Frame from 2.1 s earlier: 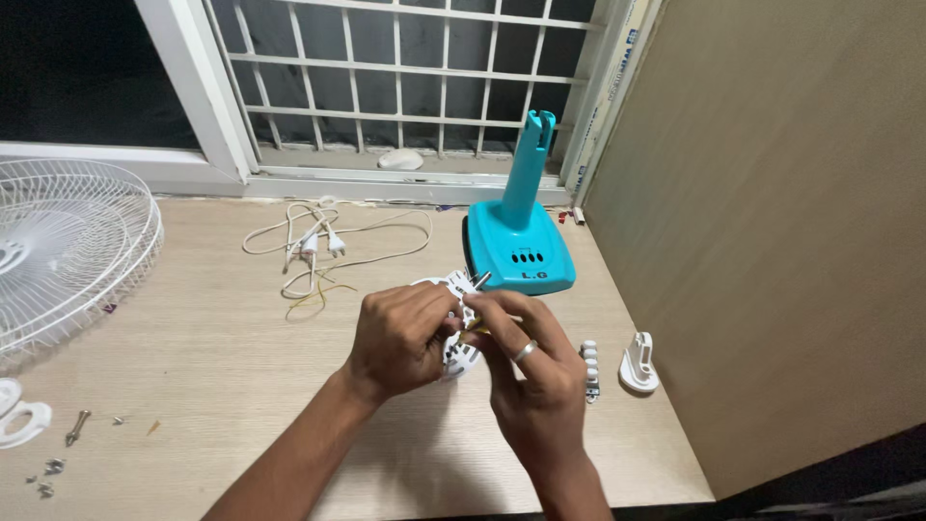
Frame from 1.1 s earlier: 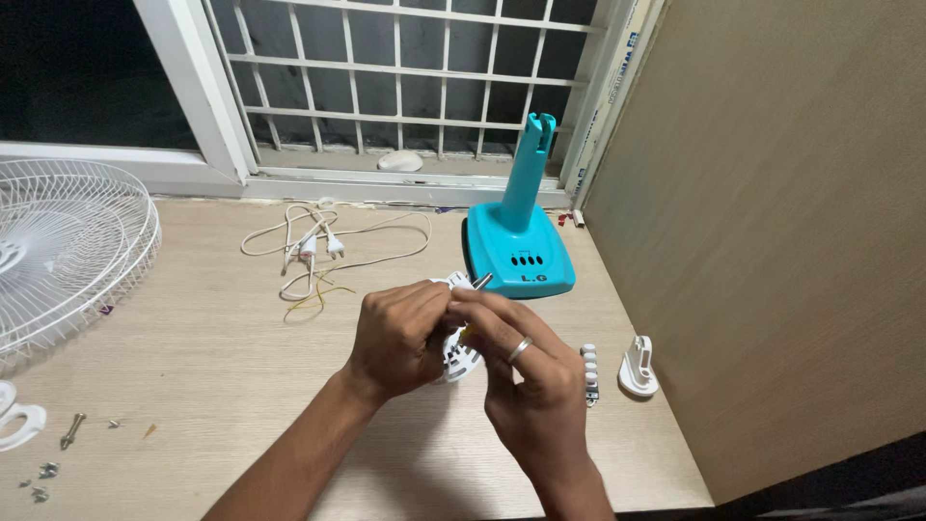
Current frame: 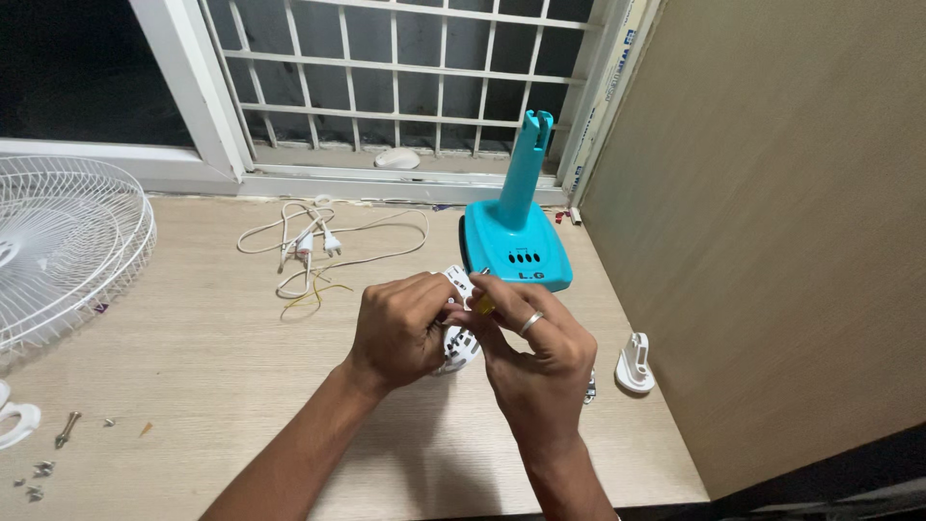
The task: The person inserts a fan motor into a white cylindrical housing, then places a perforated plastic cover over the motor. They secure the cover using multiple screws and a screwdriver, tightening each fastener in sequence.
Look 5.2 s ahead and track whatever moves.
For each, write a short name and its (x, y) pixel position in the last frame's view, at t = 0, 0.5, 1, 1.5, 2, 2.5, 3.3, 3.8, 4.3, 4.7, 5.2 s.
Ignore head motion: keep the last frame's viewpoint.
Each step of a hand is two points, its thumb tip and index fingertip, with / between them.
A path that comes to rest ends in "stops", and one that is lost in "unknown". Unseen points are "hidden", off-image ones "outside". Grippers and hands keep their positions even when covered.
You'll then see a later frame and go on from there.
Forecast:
white fan motor housing with perforated cover: (447, 327) (448, 325) (445, 326) (446, 328) (448, 330) (452, 330) (451, 352) (444, 335) (444, 358) (443, 393) (444, 395)
yellow-handled screwdriver: (482, 307) (475, 309) (472, 313) (470, 317) (485, 311) hidden hidden (485, 444) (504, 431) (506, 437) (540, 406)
left hand: (451, 302)/(446, 312) (465, 302)/(444, 310) (451, 299)/(444, 311) (438, 300)/(444, 310) (451, 301)/(446, 316) (448, 303)/(445, 318) (457, 357)/(450, 358) (457, 421)/(463, 407) (454, 478)/(461, 466) (446, 516)/(454, 488) (446, 511)/(449, 480)
right hand: (459, 315)/(471, 272) (445, 318)/(467, 285) (448, 320)/(464, 282) (463, 320)/(453, 288) (455, 314)/(486, 286) (470, 316)/(475, 283) (518, 349)/(484, 364) (494, 379)/(462, 393) (489, 410)/(497, 386) (508, 431)/(522, 395) (535, 424)/(531, 388)

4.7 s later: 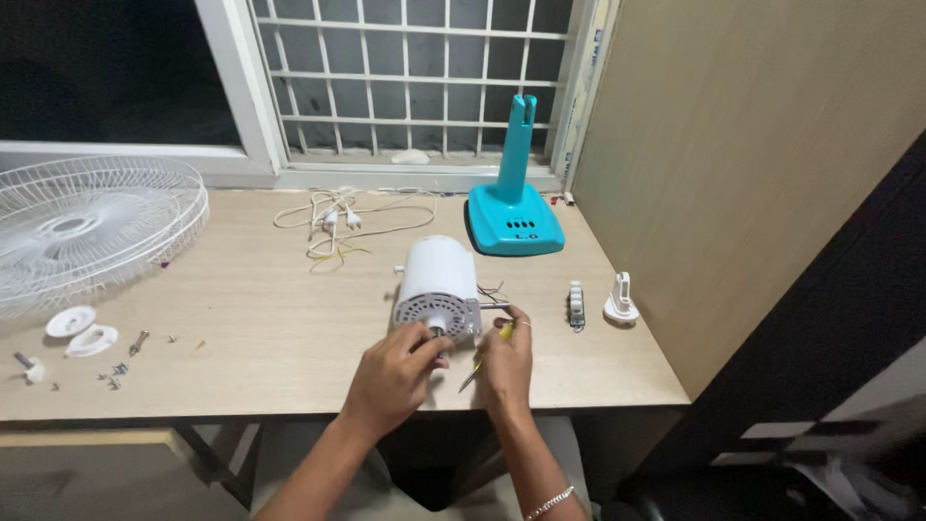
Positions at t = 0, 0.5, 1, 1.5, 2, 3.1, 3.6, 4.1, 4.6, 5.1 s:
yellow-handled screwdriver: (495, 346) (523, 321) stops
left hand: (440, 372)/(446, 346) (440, 370)/(443, 344) (391, 328)/(413, 303) (291, 295)/(368, 299) (291, 295)/(361, 296) (389, 333)/(391, 315) (148, 316)/(147, 294) (72, 361)/(66, 352) outside/(10, 376) (63, 382)/(39, 367)
right hand: (494, 331)/(507, 308) (518, 331)/(514, 301) (530, 302)/(527, 294) (562, 297)/(533, 292) (559, 300)/(530, 296) (554, 305)/(532, 305) (434, 358)/(426, 360) (307, 411)/(293, 393) (313, 388)/(309, 380) (318, 390)/(313, 383)

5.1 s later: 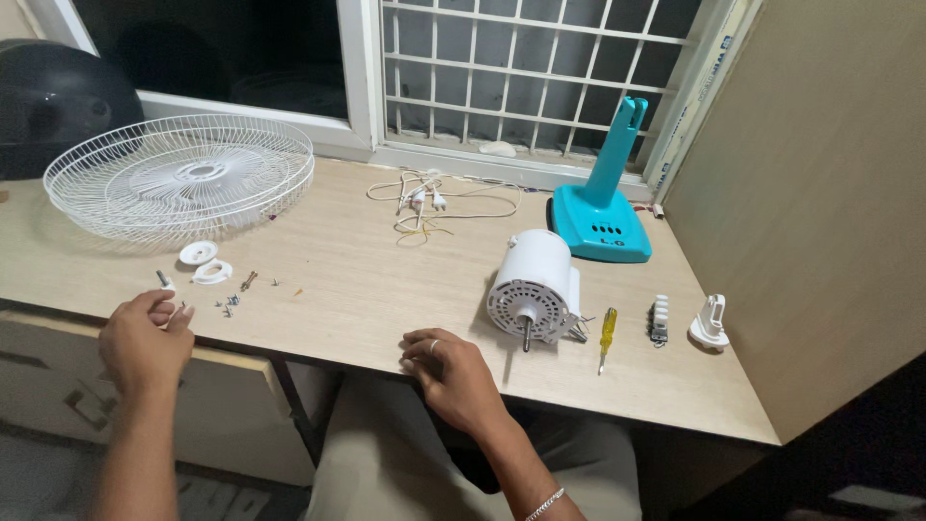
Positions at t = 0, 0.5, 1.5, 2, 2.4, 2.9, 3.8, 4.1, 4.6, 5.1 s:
white fan motor housing with perforated cover: (532, 285) (532, 285) (532, 285) (532, 285) (542, 256) (542, 226) (533, 245) (526, 249) (545, 242) (553, 224)
small metal screw: (184, 304) hidden hidden hidden hidden hidden hidden (585, 255) hidden hidden
left hand: (188, 319)/(171, 303) (176, 316)/(171, 304) (494, 317)/(500, 307) (517, 352)/(551, 305) (533, 307)/(542, 308) (546, 235)/(552, 227) (554, 212)/(563, 223) (548, 203)/(544, 214) (546, 200)/(545, 223) (549, 213)/(557, 212)
right hand: (408, 365)/(403, 358) (410, 363)/(404, 358) (504, 320)/(486, 313) (615, 309)/(600, 313) (593, 285)/(584, 294) (595, 250)/(589, 258) (585, 227)/(572, 229) (598, 235)/(585, 246) (591, 231)/(576, 240) (590, 227)/(572, 232)

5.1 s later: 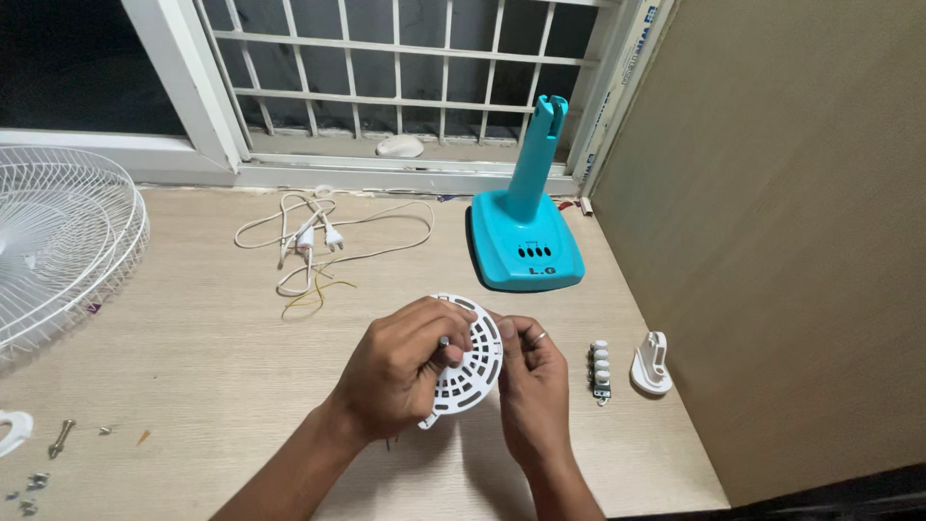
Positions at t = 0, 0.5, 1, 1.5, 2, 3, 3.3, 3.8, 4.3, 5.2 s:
left hand: (444, 348)/(454, 352) (456, 342)/(451, 346) (441, 340)/(445, 349) (439, 354)/(448, 358) (460, 369)/(466, 367) (454, 359)/(467, 356) (455, 360)/(468, 353) (454, 353)/(464, 356) (452, 363)/(469, 360) (453, 370)/(470, 364)
right hand: (508, 325)/(487, 325) (503, 326)/(484, 326) (528, 331)/(519, 317) (491, 371)/(480, 364) (493, 389)/(482, 359) (498, 387)/(474, 354) (486, 393)/(484, 364) (499, 379)/(494, 364) (490, 389)/(482, 365) (489, 387)/(494, 371)

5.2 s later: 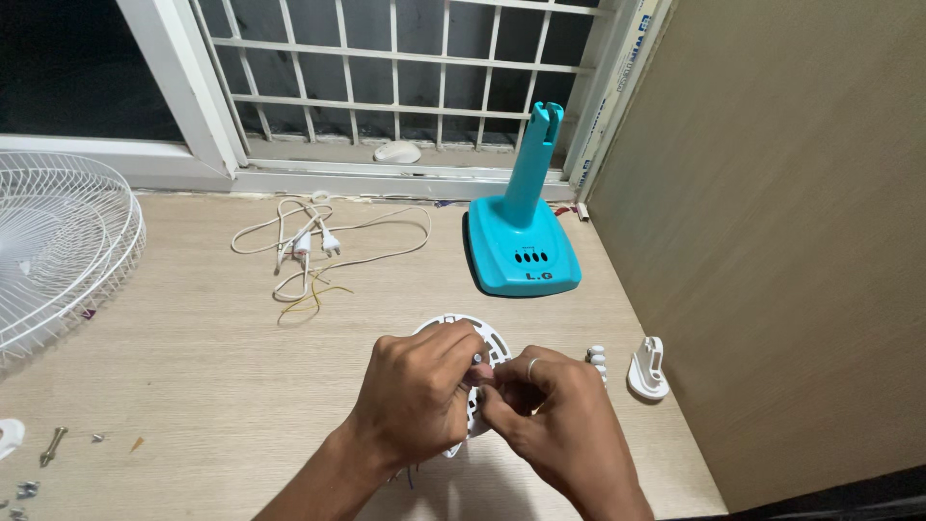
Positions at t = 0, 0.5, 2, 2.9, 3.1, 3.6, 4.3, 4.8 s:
yellow-handled screwdriver: (544, 411) (544, 411) (499, 354) (504, 351) (510, 352) (499, 359) (508, 354) (499, 355)
left hand: (449, 377)/(466, 371) (444, 359)/(454, 360) (429, 357)/(451, 358) (441, 361)/(469, 346) (447, 362)/(459, 355) (451, 360)/(464, 356) (443, 368)/(458, 360) (441, 360)/(462, 358)
right hand: (485, 394)/(490, 377) (539, 376)/(559, 390) (495, 365)/(504, 310) (485, 366)/(503, 315) (482, 364)/(507, 308) (488, 367)/(496, 321) (480, 363)/(501, 313) (488, 363)/(494, 314)

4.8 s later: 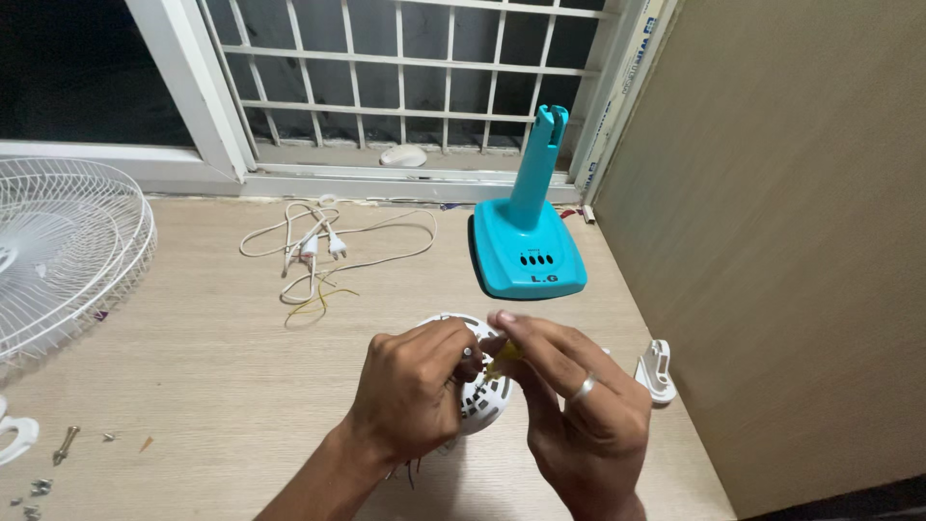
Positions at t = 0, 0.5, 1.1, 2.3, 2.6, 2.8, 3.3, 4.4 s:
left hand: (447, 362)/(468, 359) (449, 366)/(461, 365) (452, 372)/(468, 360) (450, 364)/(459, 369) (450, 368)/(460, 364) (445, 366)/(465, 362) (450, 368)/(460, 366) (447, 363)/(452, 369)
right hand: (494, 364)/(500, 315) (483, 371)/(500, 312) (490, 365)/(502, 312) (490, 365)/(500, 312) (473, 370)/(488, 318) (490, 369)/(488, 321) (490, 364)/(500, 310) (479, 370)/(498, 313)

